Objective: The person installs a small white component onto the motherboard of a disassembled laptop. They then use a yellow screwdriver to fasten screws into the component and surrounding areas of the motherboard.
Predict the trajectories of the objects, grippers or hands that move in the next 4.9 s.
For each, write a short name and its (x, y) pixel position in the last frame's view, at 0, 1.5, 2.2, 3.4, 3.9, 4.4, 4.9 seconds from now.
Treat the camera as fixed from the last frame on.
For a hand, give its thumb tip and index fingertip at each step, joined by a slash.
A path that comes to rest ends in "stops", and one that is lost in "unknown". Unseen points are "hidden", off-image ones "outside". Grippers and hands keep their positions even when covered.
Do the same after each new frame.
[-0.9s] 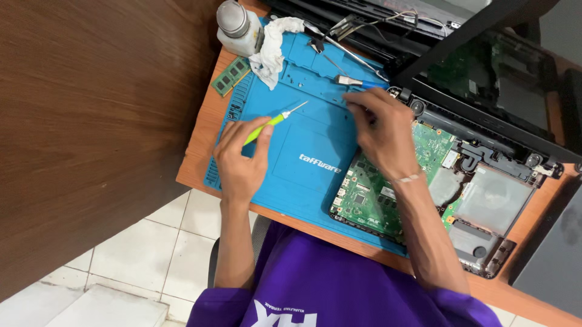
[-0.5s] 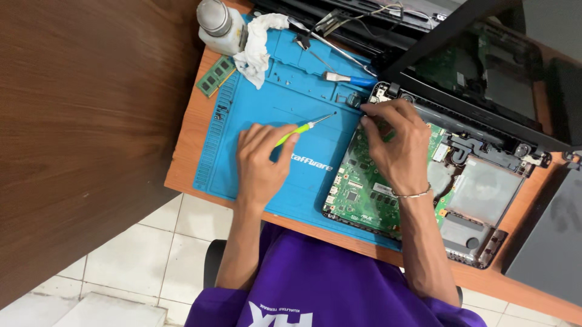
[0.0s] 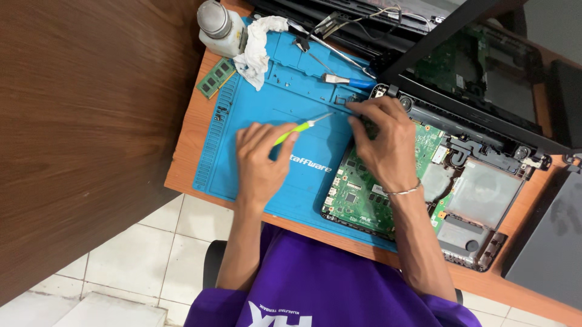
yellow-green screwdriver: (301, 128) (202, 133) (248, 135) (342, 151) stops
left hand: (295, 135)/(294, 127) (204, 138)/(199, 131) (245, 138)/(241, 130) (398, 198)/(410, 175) (413, 213)/(437, 186) (408, 212)/(430, 185) (410, 212)/(430, 185)
right hand: (351, 118)/(349, 103) (292, 114)/(295, 110) (340, 119)/(345, 117) (455, 227)/(475, 210) (448, 243)/(473, 219) (443, 244)/(470, 218) (439, 249)/(464, 218)

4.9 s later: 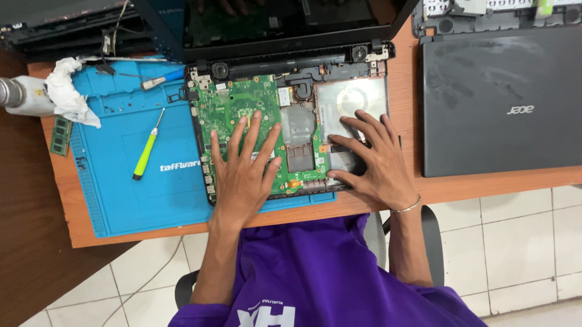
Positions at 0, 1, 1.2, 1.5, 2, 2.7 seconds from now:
left hand: (280, 160)/(279, 127) (304, 171)/(314, 156) (308, 173)/(318, 155) (307, 173)/(318, 154) (307, 156)/(316, 137) (312, 134)/(320, 116)
right hand: (327, 177)/(330, 138) (325, 187)/(325, 147) (322, 186)/(324, 143) (324, 186)/(326, 141) (338, 161)/(347, 122) (359, 133)/(367, 96)

